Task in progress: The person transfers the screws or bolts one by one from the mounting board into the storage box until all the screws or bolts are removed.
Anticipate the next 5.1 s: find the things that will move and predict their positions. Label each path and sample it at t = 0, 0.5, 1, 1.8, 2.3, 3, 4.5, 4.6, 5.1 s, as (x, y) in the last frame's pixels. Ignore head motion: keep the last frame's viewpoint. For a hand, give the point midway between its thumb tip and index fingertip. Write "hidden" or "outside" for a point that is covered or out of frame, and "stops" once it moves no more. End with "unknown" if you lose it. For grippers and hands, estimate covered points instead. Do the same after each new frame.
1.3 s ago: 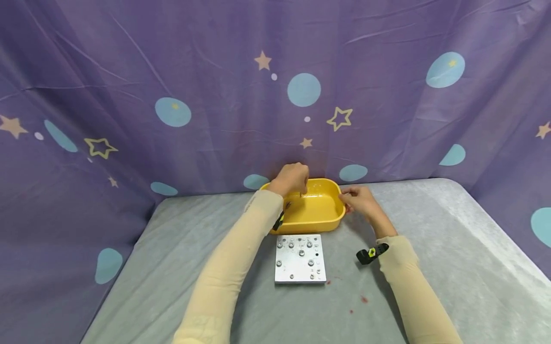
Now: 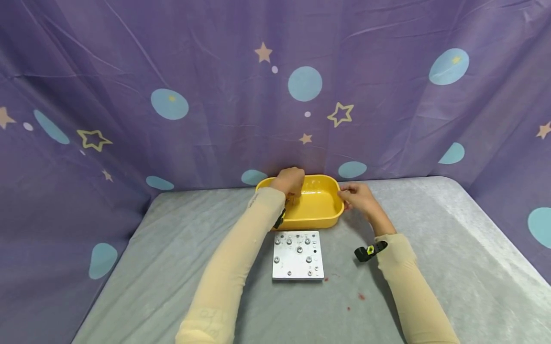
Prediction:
left hand: (291, 192) (290, 190) (288, 189) (303, 180) (299, 195) (301, 232) (294, 252) (294, 252) (300, 250)

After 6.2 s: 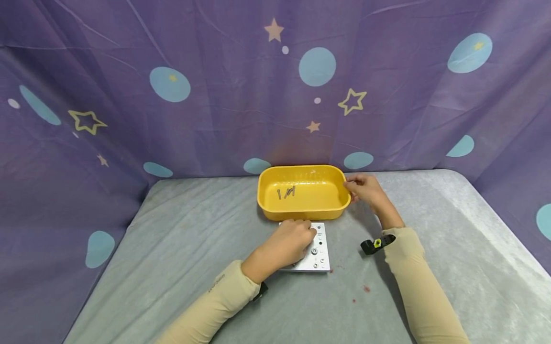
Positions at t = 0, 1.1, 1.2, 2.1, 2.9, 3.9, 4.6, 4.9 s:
left hand: (302, 240) (302, 240) (302, 240) (303, 242) (303, 241) (299, 239) (302, 232) (299, 229)

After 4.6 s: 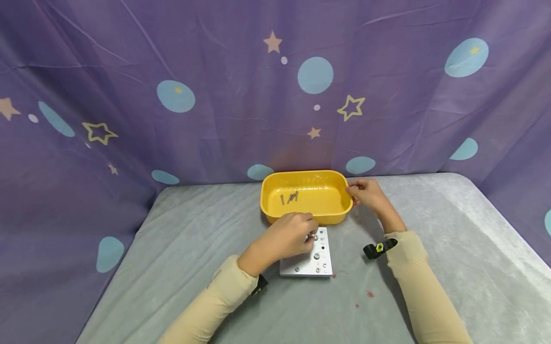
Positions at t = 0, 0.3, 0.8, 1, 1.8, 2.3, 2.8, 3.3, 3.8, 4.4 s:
thick metal bolt: (307, 238) (303, 231) (305, 214) (307, 206) (305, 186) (302, 178) (298, 179) (294, 182) (291, 187) (286, 187)
left hand: (303, 237) (301, 234) (301, 212) (302, 203) (301, 182) (298, 175) (294, 176) (289, 178) (288, 183) (279, 186)

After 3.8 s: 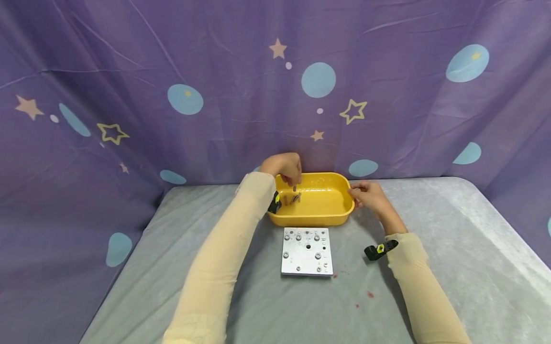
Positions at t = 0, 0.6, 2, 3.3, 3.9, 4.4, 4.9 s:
left hand: (291, 184) (283, 187) (283, 187) (283, 193) stops

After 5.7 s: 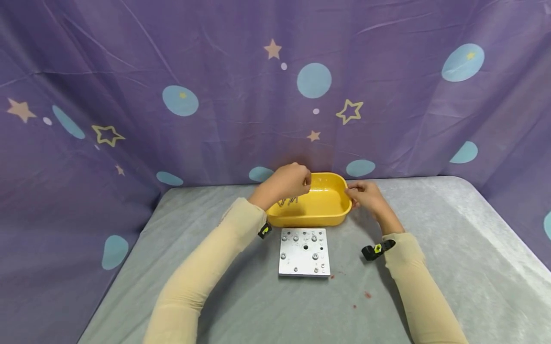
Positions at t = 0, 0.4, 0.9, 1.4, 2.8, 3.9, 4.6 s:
left hand: (300, 188) (309, 200) (318, 231) (320, 253) (318, 268) stops

